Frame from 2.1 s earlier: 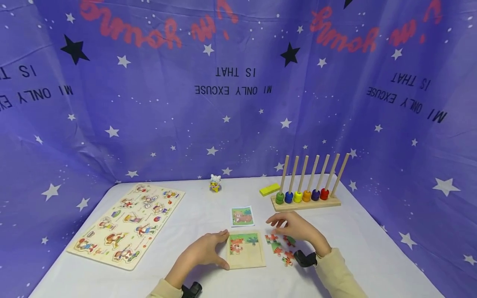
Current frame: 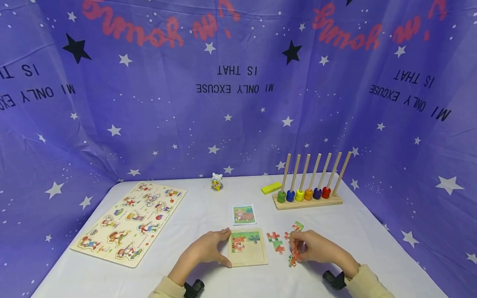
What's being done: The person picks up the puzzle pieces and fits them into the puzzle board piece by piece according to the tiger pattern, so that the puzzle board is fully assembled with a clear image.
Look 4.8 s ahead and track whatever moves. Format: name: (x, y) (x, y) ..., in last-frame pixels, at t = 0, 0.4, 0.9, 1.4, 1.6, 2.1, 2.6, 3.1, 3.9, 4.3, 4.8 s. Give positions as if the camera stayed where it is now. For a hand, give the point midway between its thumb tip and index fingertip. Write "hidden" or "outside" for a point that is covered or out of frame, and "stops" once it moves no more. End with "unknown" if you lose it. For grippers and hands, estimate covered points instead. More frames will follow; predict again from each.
orange tiger-body jigsaw piece: (293, 258) (290, 256) (285, 249) (273, 244) (267, 242) (255, 244) (249, 245) stops
right hand: (294, 257) (291, 257) (282, 249) (271, 245) (266, 243) (250, 243) (245, 241) (245, 241) (244, 242) (244, 244) (243, 246)

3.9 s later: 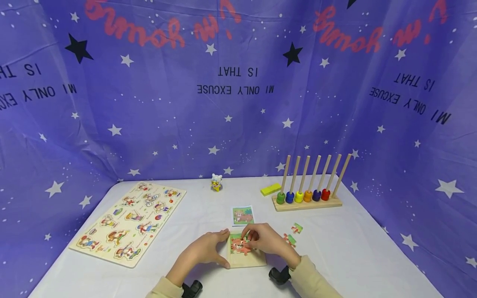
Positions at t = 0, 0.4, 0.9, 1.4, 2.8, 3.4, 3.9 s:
right hand: (243, 244) (243, 245) (242, 247) (245, 248) (257, 232) (269, 238) (269, 238)

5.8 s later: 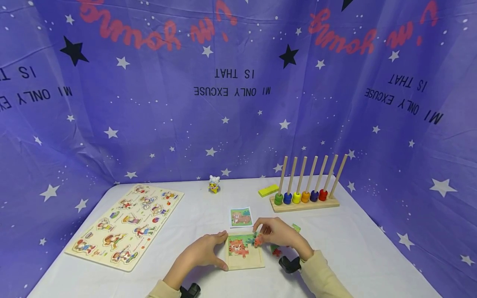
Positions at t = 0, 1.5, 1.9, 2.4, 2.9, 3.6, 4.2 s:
orange and teal jigsaw piece: (259, 240) (253, 247) stops
right hand: (255, 237) (250, 244) (251, 246) (252, 248) (252, 248) (262, 232) (286, 227)

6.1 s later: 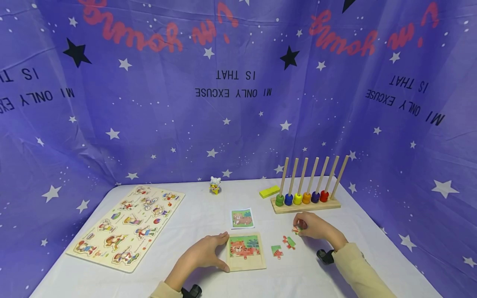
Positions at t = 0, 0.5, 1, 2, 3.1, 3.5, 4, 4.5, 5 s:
green and orange corner jigsaw piece: (297, 230) (298, 233) (297, 231) (261, 234) (237, 256) (237, 259) stops
right hand: (296, 232) (298, 233) (294, 234) (259, 235) (234, 253) (234, 256) (234, 258) (238, 257) (238, 258)

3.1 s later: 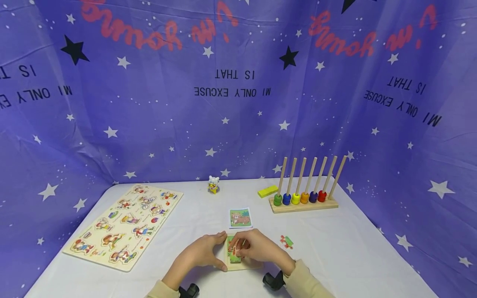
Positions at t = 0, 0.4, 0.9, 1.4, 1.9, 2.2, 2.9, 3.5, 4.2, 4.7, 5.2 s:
right hand: (232, 253) (231, 256) (232, 257) (236, 256) (236, 257) (235, 257) (234, 256) (234, 257) (250, 244) (272, 240) (282, 242)

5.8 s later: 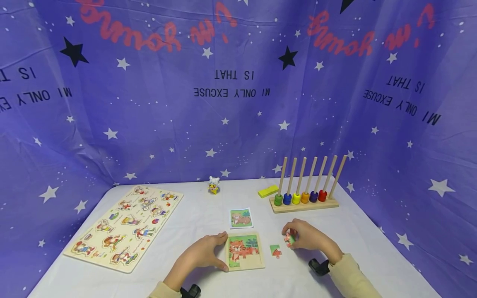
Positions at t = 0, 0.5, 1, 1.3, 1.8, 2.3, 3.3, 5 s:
orange jigsaw piece with green edge: (288, 239) (292, 239) (285, 237) (276, 235) (261, 235) (254, 243) (244, 259) (244, 261)
right hand: (286, 243) (290, 241) (282, 238) (274, 238) (258, 239) (251, 245) (240, 259) (242, 260)

